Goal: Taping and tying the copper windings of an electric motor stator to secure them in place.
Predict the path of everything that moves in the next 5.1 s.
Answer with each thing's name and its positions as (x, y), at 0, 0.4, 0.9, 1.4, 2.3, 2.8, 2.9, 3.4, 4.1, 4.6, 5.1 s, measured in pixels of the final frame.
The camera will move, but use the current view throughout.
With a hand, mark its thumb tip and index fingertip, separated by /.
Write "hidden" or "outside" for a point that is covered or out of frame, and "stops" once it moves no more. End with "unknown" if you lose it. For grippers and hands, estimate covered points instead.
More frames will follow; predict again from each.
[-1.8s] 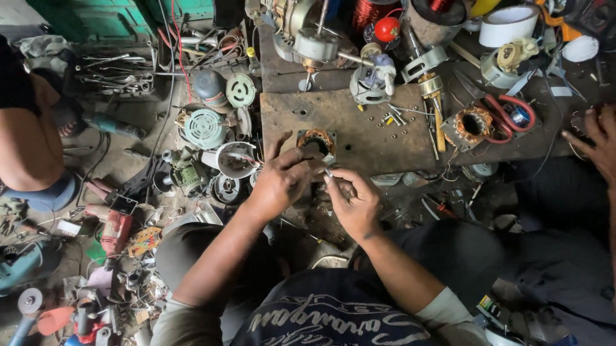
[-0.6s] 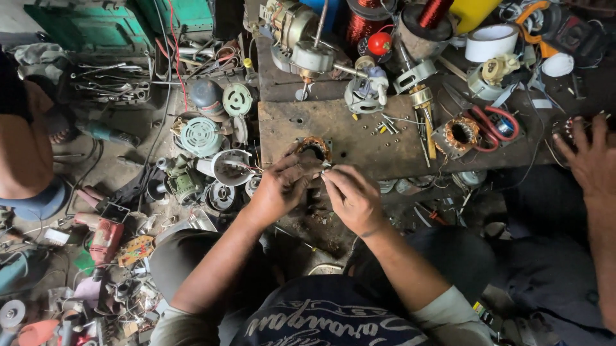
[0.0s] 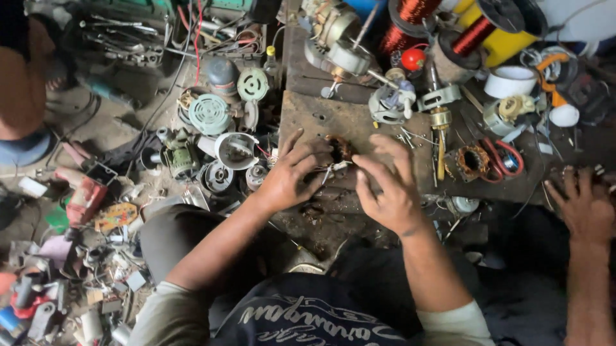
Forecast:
copper-wound stator with lead wires: (336, 151) (328, 154) (330, 150) (331, 151) (332, 148) (328, 146) (327, 142) (320, 149) (336, 150) (339, 153) (334, 150)
white tying string: (333, 168) (336, 166) (337, 165) (332, 166) (337, 163) (338, 162) (334, 159) (320, 166) (350, 175) (348, 178) (353, 175)
left hand: (328, 171)/(328, 161) (328, 171)/(327, 164) (329, 169)/(327, 164) (330, 168)/(326, 164) (329, 165)/(325, 161) (333, 166)/(327, 157) (328, 166)/(325, 158) (325, 168)/(321, 164) (319, 145)/(331, 141) (344, 149)/(338, 161) (326, 185)/(335, 157)
right hand: (354, 168)/(350, 157) (329, 173)/(328, 169) (337, 176)/(336, 175) (336, 170)/(335, 167) (340, 167)/(343, 169) (447, 143)/(443, 136) (445, 147)/(442, 140) (406, 130)/(407, 127) (368, 198)/(366, 196) (357, 200)/(355, 197) (373, 197)/(370, 193)

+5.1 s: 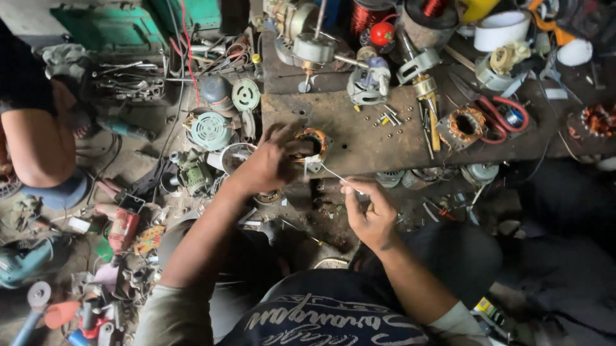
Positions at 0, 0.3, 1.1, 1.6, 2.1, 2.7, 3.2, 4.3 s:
white tying string: (325, 167) (317, 162) (307, 158) (314, 158) (315, 166) (316, 167) (318, 166) (310, 166)
left hand: (308, 181)/(312, 152) (308, 167)/(300, 151) (302, 167)/(297, 150) (313, 172)/(307, 152) (312, 177)/(316, 153) (316, 167)/(319, 160) (312, 169)/(312, 160) (308, 167)/(307, 162)
right hand: (349, 186)/(344, 182) (343, 175)/(338, 173) (328, 163)/(321, 161) (326, 174)/(319, 170) (320, 173)/(318, 168) (325, 165)/(327, 163) (321, 163)/(320, 157) (319, 171)/(310, 171)

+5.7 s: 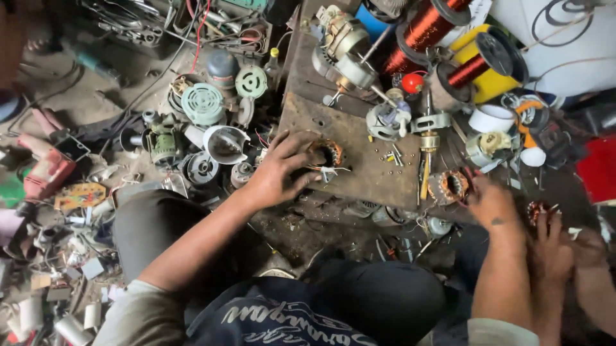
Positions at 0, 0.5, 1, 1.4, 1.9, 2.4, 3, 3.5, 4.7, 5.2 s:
copper-wound stator with lead wires: (324, 156) (315, 153) (318, 153) (315, 156) (312, 153) (315, 153) (311, 153) (319, 155) (320, 157) (314, 157)
red-handled scissors: (469, 180) (476, 163) (377, 185) (357, 174) (357, 172) (359, 170) stops
white tying string: (328, 172) (322, 164) (322, 167) stops
left hand: (318, 178)/(321, 159) (317, 173)/(315, 165) (312, 169)/(310, 153) (308, 171)/(301, 143) (305, 172)/(296, 139) (280, 170)/(271, 168) (271, 176)/(270, 171) (284, 212)/(290, 204) (311, 172)/(317, 148) (314, 178)/(323, 159)
right hand: (473, 192)/(475, 174) (489, 186)/(494, 167) (374, 193)/(382, 175) (355, 180)/(361, 164) (360, 181)/(369, 168) (355, 173)/(366, 155) (333, 161)/(320, 153) (299, 191)/(288, 181) (329, 222)/(323, 209) (328, 226)/(327, 202)

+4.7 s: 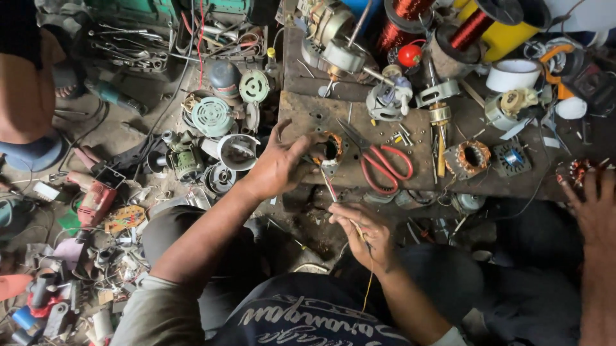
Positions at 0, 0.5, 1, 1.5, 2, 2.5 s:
left hand: (316, 167)/(317, 142) (319, 173)/(324, 152) (313, 151)/(308, 159) (317, 137)/(308, 149) (314, 169)/(308, 163) (281, 159)/(277, 153)
right hand: (338, 215)/(330, 202) (340, 219)/(334, 194) (362, 208)/(352, 200) (356, 209)/(346, 202) (362, 209)/(353, 198) (389, 209)/(386, 197)

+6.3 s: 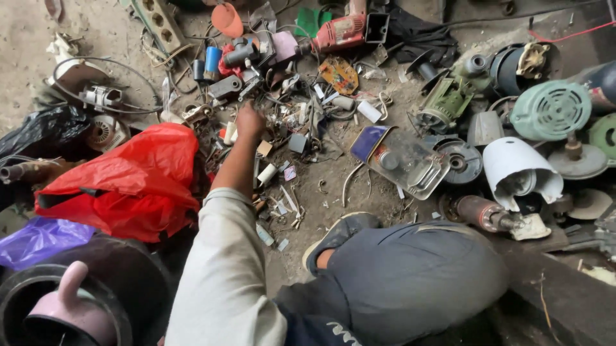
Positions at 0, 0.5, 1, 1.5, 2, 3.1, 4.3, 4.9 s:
short red wire piece: hidden hidden (311, 177) outside outside outside outside outside
left hand: (263, 113)/(255, 104) (260, 99)/(259, 101) (306, 186)/(307, 183) outside outside outside outside outside

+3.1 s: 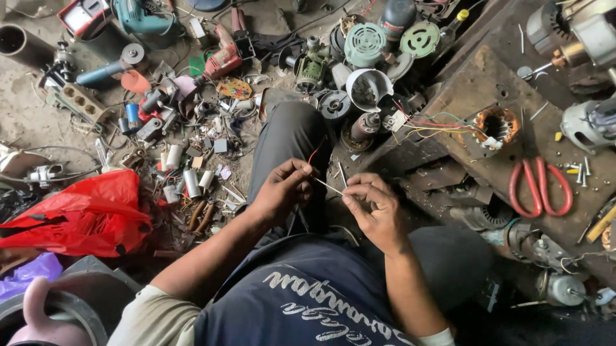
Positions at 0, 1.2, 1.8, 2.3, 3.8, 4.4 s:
short red wire piece: (316, 168) (347, 203) (354, 206) (368, 211) (490, 191) (497, 187)
left hand: (309, 167)/(309, 172) (342, 207)/(341, 208) (345, 211)/(343, 205) (356, 195)/(350, 204) (498, 60)/(504, 59) (517, 134)/(493, 132)
right hand: (344, 197)/(344, 194) (374, 195)/(376, 192) (374, 192)/(374, 192) (436, 197)/(436, 187) (514, 224)/(496, 227) (514, 209)/(499, 207)

